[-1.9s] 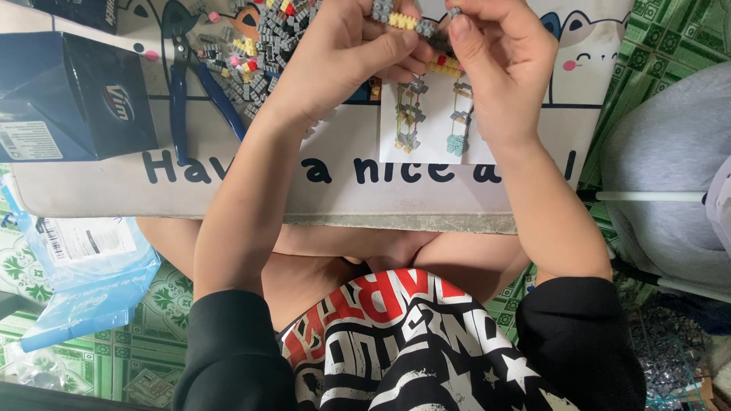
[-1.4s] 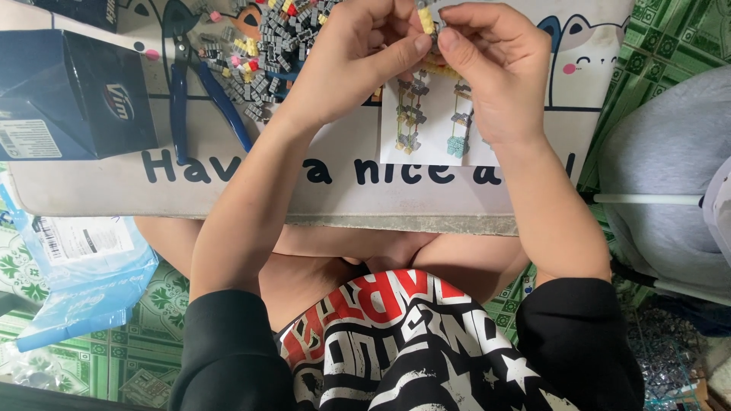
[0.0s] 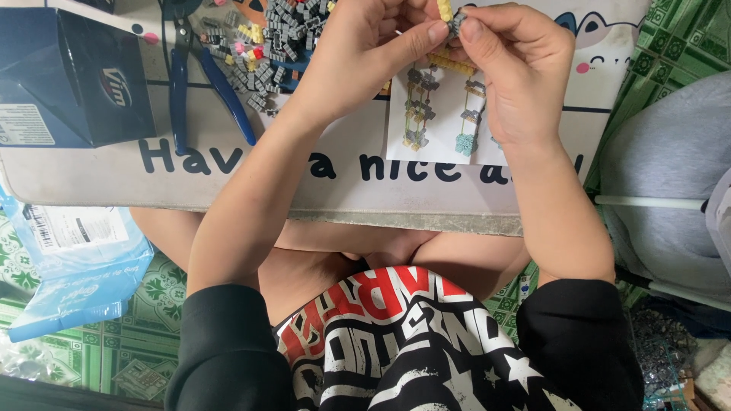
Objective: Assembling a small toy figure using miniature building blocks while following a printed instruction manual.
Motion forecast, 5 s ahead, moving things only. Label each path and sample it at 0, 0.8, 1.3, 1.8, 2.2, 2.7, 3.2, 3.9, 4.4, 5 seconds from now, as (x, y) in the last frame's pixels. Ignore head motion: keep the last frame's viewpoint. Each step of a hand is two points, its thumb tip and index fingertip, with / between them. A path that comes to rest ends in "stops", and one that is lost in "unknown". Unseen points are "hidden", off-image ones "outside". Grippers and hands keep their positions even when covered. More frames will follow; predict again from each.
gray and yellow block assembly: (445, 11) (450, 16) (451, 18) (461, 22) (461, 20) (461, 40) (454, 6) hidden hidden outside
left hand: (441, 35)/(444, 22) (443, 36)/(445, 25) (447, 36)/(444, 35) (456, 43)/(448, 35) (459, 48)/(452, 28) (462, 56)/(465, 25) (456, 33)/(446, 24) unknown
right hand: (470, 34)/(472, 18) (466, 32)/(471, 16) (462, 37)/(475, 25) (473, 44)/(488, 30) (479, 34)/(481, 26) (478, 42)/(481, 37) (497, 30)/(483, 15) (409, 62)/(413, 46) (372, 52)/(376, 44) (471, 11)/outside

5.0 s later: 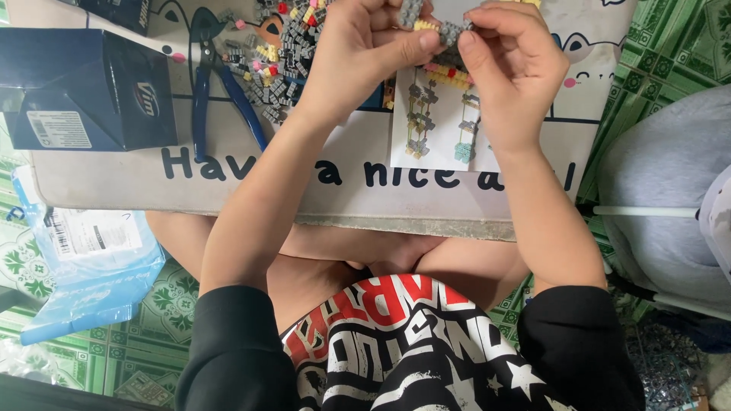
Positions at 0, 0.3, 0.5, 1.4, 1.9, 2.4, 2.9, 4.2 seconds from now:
gray and yellow block assembly: (427, 25) (430, 33) (432, 32) (434, 22) (434, 32) (440, 31) (445, 32) (439, 36)
small gray block: (468, 24) (459, 33) (458, 33) (463, 41) (466, 41) (463, 46) (458, 47) (451, 48)
left hand: (430, 42)/(429, 8) (439, 48)/(434, 11) (445, 50)/(439, 19) (439, 38)/(434, 42) (442, 57)/(435, 42) (445, 56)/(445, 46) (447, 54)/(444, 48) (441, 52)/(438, 52)
right hand: (465, 39)/(475, 20) (457, 53)/(472, 26) (455, 53)/(469, 22) (468, 55)/(468, 27) (470, 60)/(475, 28) (471, 55)/(472, 34) (466, 55)/(464, 35) (456, 55)/(455, 39)

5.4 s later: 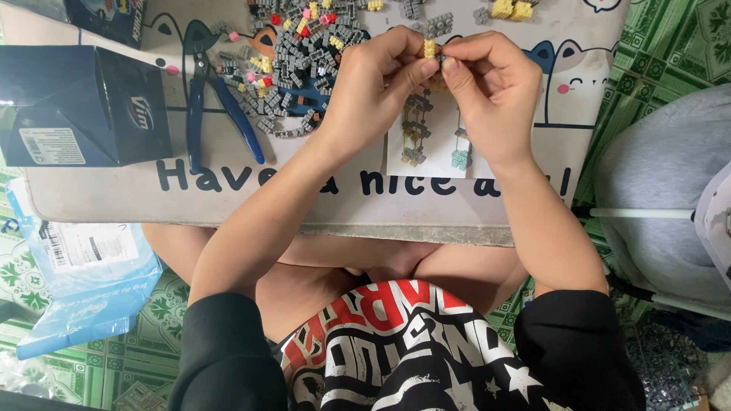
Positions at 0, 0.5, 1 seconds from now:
gray and yellow block assembly: (431, 49) (435, 53) (446, 56)
right hand: (445, 67)/(450, 57) (446, 69)/(453, 60) (454, 68)/(465, 60)

